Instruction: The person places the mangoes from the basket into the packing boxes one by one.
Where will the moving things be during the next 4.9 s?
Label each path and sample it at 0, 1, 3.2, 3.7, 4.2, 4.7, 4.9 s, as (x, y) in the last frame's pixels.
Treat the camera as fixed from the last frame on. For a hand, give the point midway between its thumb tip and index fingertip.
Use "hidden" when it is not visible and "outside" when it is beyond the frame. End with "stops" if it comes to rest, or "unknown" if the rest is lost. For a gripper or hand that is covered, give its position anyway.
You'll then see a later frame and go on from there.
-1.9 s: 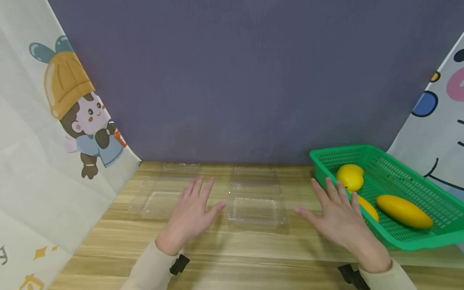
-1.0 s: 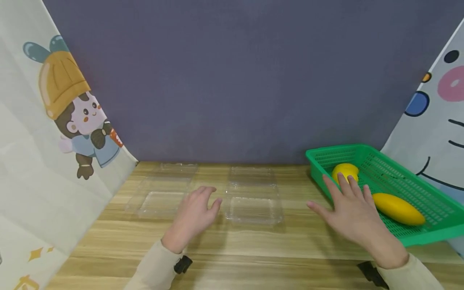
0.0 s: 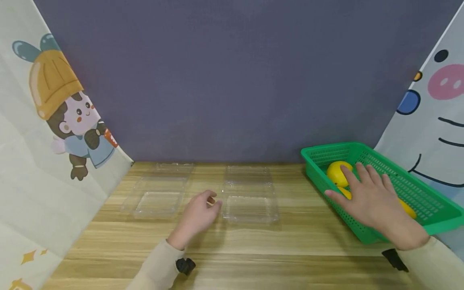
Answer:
yellow mango: (406, 209) (406, 209) (406, 209) (380, 199) (372, 195) (364, 191) (363, 191)
right hand: (340, 180) (347, 168) (380, 182) (371, 188) unknown

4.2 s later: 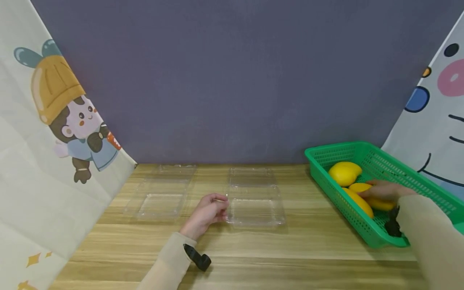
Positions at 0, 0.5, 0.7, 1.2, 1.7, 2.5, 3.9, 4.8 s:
yellow mango: (377, 198) (369, 194) (369, 193) (368, 181) (361, 170) (359, 165) (332, 162) (307, 166)

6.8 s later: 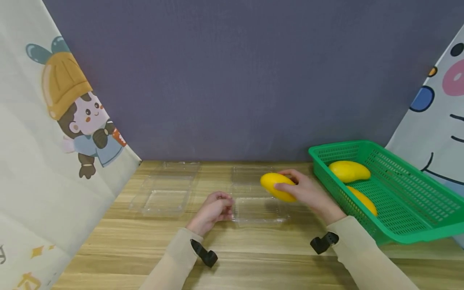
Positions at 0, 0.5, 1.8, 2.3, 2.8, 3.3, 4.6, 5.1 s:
yellow mango: (279, 187) (276, 189) (261, 193) (257, 196) (254, 198) (253, 202) (251, 205) (250, 205)
right hand: (279, 181) (275, 183) (260, 187) (255, 189) (252, 193) (250, 196) (248, 199) (248, 200)

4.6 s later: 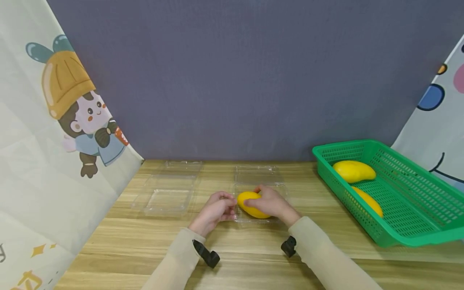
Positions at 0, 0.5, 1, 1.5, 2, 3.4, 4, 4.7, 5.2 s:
right hand: (251, 199) (250, 200) (249, 201) (252, 198) (253, 193) (257, 187) (268, 182) (291, 173) (306, 168)

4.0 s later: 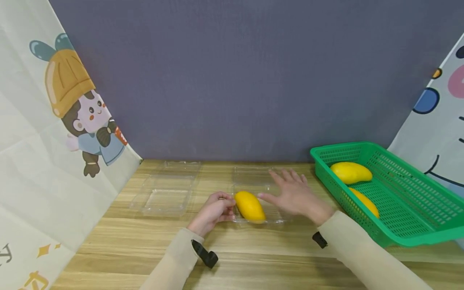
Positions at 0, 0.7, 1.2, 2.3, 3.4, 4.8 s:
right hand: (267, 182) (290, 174) (305, 169) (340, 166) (353, 179) unknown

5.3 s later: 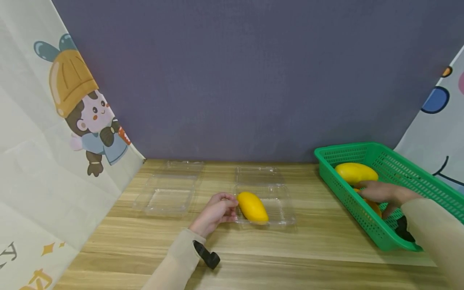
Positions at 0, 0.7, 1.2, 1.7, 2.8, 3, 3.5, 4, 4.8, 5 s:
yellow mango: (370, 204) (366, 199) (366, 192) (364, 185) (354, 177) (352, 177) (340, 178) (328, 183) (311, 191) (308, 192)
right hand: (359, 192) (360, 187) (360, 180) (360, 169) (349, 162) (347, 162) (334, 162) (322, 168) (306, 175) (303, 178)

